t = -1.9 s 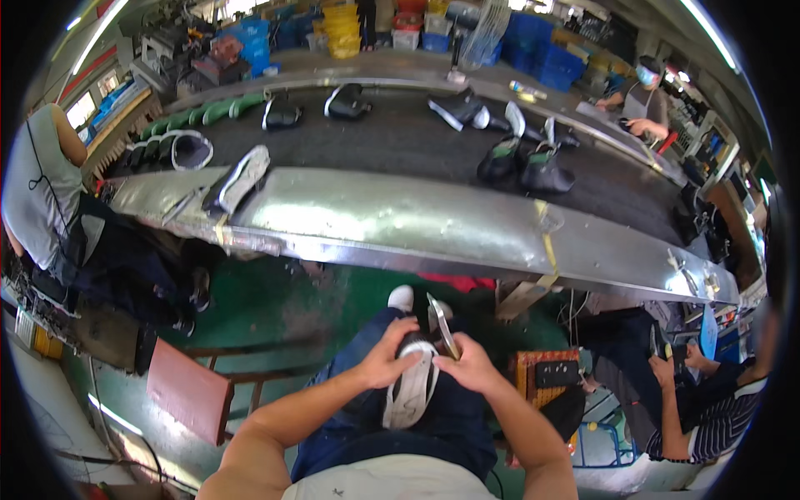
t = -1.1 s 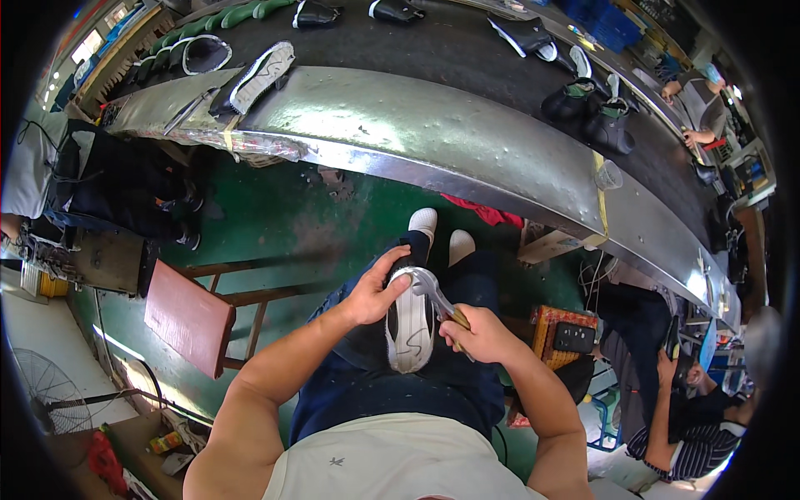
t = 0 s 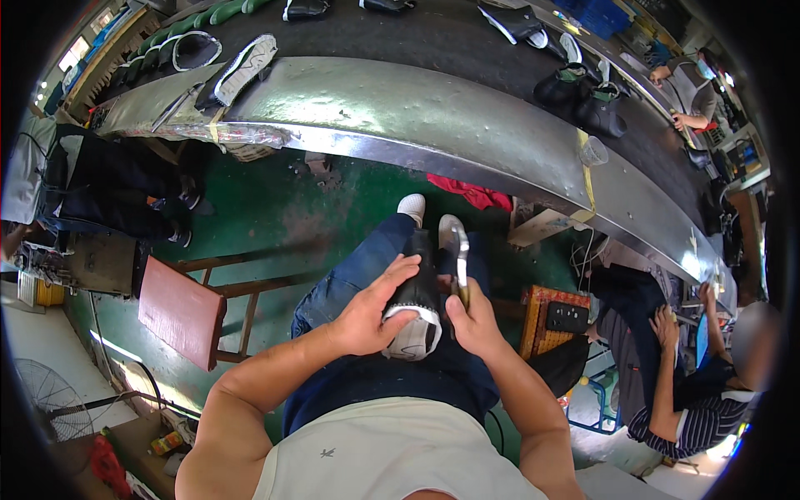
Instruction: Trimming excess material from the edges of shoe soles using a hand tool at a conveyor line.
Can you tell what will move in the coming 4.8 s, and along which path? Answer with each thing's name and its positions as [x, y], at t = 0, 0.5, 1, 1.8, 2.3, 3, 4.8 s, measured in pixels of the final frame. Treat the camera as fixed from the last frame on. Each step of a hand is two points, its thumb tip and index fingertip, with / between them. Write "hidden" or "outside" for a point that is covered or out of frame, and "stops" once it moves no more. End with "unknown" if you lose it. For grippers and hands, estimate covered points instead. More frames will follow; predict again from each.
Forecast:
metal lasting pliers: [461, 265] [466, 282] [484, 304] [443, 321] [457, 297] [490, 289] [494, 321]
black shoe on green last: [414, 304] [426, 295] [437, 311] [433, 297] [438, 287] [445, 284] [431, 299]
left hand: [409, 314]/[413, 266] [405, 299]/[403, 260] [413, 330]/[413, 285] [405, 284]/[406, 281] [419, 291]/[414, 269] [432, 307]/[448, 282] [484, 253]/[470, 242]
right hand: [442, 301]/[448, 286] [443, 311]/[449, 303] [470, 334]/[474, 323] [453, 343]/[463, 335] [473, 315]/[476, 295] [487, 321]/[489, 316] [478, 341]/[476, 333]

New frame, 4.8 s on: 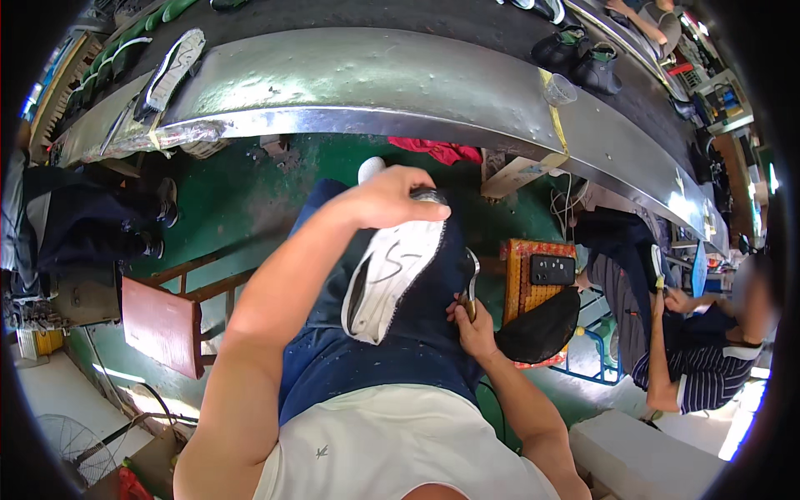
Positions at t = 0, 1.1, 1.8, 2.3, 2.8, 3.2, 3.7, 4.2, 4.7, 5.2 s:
metal lasting pliers: [471, 284] [422, 288] [433, 267] [456, 278] [446, 252] [445, 273] [429, 319] [450, 283] [460, 287] [456, 280]
black shoe on green last: [392, 272] [407, 270] [412, 266] [412, 267] [413, 271] [414, 271] [413, 270] [421, 270] [417, 245] [416, 111]
left hand: [443, 214]/[428, 204] [392, 257]/[398, 242] [404, 264]/[398, 225] [404, 263]/[418, 236] [410, 272]/[424, 243] [415, 272]/[397, 231] [413, 272]/[403, 233] [407, 302]/[392, 251] [416, 231]/[413, 225] [366, 97]/[435, 104]
right hand: [456, 307]/[454, 299] [423, 311]/[431, 310] [428, 285]/[423, 298] [462, 306]/[447, 307] [450, 256]/[447, 275] [447, 297]/[452, 301] [443, 331]/[447, 326] [459, 304]/[454, 310] [466, 297]/[450, 307] [457, 294]/[449, 304]

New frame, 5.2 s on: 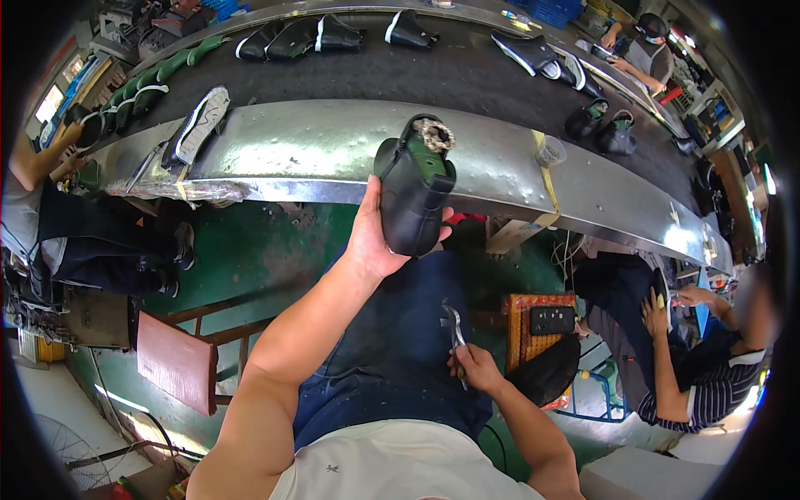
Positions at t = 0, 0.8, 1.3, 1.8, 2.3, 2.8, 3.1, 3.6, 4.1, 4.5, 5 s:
metal lasting pliers: [456, 335] [495, 175] [490, 185] [490, 194] [488, 182] [490, 166] [467, 213] [389, 189] [395, 193] [441, 289] [458, 334]
black shoe on green last: [415, 187] [467, 83] [492, 82] stops
black shoe on green last: [410, 32] [410, 32] [410, 32] [419, 40] [366, 93] [362, 143] [338, 133] [343, 139] [343, 139] [342, 135] [332, 183]
left hand: [372, 176]/[431, 181] [460, 68]/[444, 76] [436, 45]/[415, 46] [404, 37]/[402, 46] [315, 89]/[325, 89] [363, 117]/[339, 90] [358, 102]/[327, 94] [363, 106]/[329, 91] [365, 107]/[330, 89] [363, 104]/[322, 98] [323, 135]/[337, 150]
right hand: [457, 347]/[450, 356] [498, 185]/[512, 170] [497, 197]/[508, 178] [499, 206]/[505, 180] [495, 195]/[508, 177] [499, 183]/[514, 167] [455, 237]/[459, 236] [378, 209]/[384, 225] [390, 216]/[397, 226] [437, 316]/[431, 316] [469, 357]/[466, 343]

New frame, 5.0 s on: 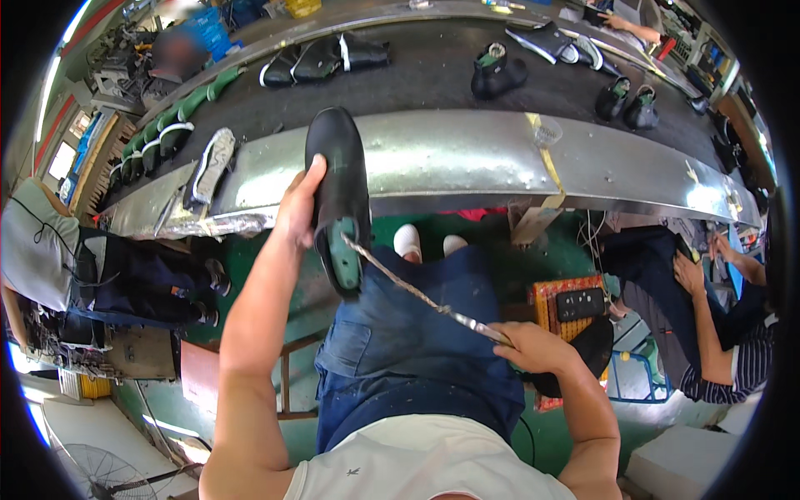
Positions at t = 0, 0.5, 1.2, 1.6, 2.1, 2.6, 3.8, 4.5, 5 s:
metal lasting pliers: [482, 329] hidden hidden hidden hidden hidden [493, 359] [535, 348] [446, 324]
black shoe on green last: [339, 200] [360, 281] [369, 299] [371, 300] [374, 299] [362, 295] [435, 304] [425, 309] [408, 317]
left hand: [321, 157]/[340, 168] [338, 248]/[357, 255] [350, 270]/[359, 283] [353, 271]/[358, 285] [358, 275]/[358, 288] [359, 277]/[361, 287] [414, 334]/[430, 328] [431, 286]/[439, 255] [408, 290]/[411, 264]
right hand: [495, 351]/[492, 337] [410, 363]/[413, 319] [436, 322]/[430, 315] [428, 333]/[416, 316] [420, 342]/[404, 323] [373, 340]/[376, 284] [501, 374]/[504, 366] [538, 371]/[539, 362] [447, 346]/[441, 341]

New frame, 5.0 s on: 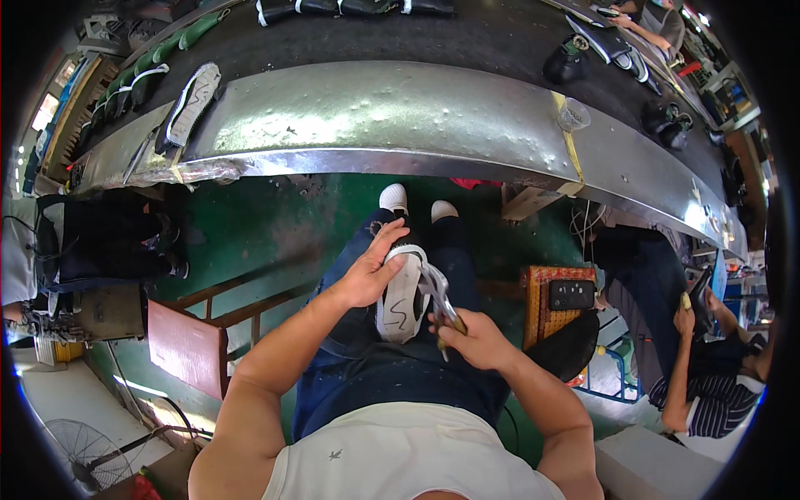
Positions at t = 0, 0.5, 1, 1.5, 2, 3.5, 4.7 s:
metal lasting pliers: [441, 304] [429, 279] [445, 273] [447, 245] [443, 245] [452, 306] [470, 286]
black shoe on green last: [402, 294] [397, 293] [414, 290] [414, 287] [416, 284] [438, 291] [437, 283]
left hand: [403, 262]/[408, 232] [397, 256]/[400, 230] [425, 247]/[428, 229] [419, 250]/[428, 229] [416, 265]/[405, 237] [429, 327]/[407, 280] [425, 293]/[430, 263]
right hand: [440, 328]/[433, 321] [426, 304]/[432, 307] [449, 302]/[460, 297] [448, 265]/[453, 273] [445, 259]/[450, 267] [476, 326]/[475, 306] [473, 299]/[479, 290]

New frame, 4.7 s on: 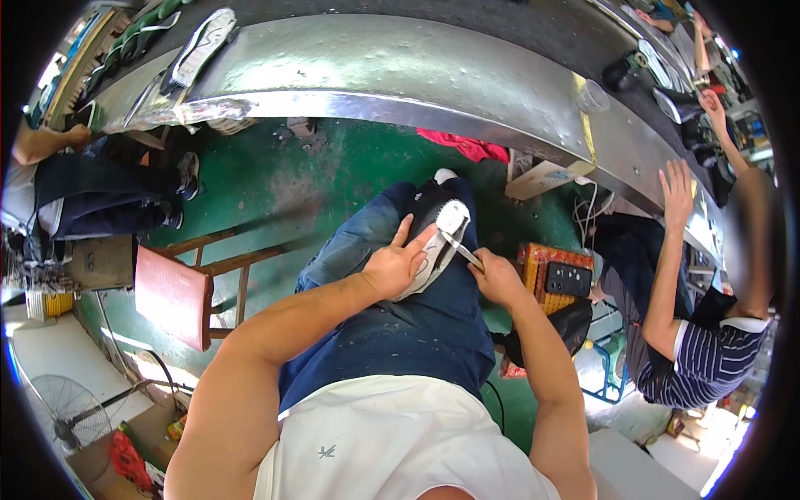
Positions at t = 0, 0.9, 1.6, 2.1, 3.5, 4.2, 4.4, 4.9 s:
metal lasting pliers: [465, 252] [444, 245] [484, 266] [489, 268] [466, 279] [465, 298] [470, 297] [462, 322]
black shoe on green last: [432, 244] [426, 245] [422, 212] [417, 261] [437, 255] [438, 261] [444, 262] [442, 270]
left hand: [419, 253]/[426, 223] [407, 258]/[389, 234] [398, 220]/[395, 170] [461, 194]/[449, 207] [425, 273]/[421, 236] [432, 284]/[428, 237] [438, 284]/[435, 236] [442, 278]/[434, 235]
right hand: [468, 267]/[474, 258] [447, 261]/[451, 266] [477, 281]/[466, 281] [478, 286]/[472, 282] [492, 284]/[480, 269] [484, 308]/[481, 293] [483, 303]/[480, 289] [478, 345]/[481, 313]

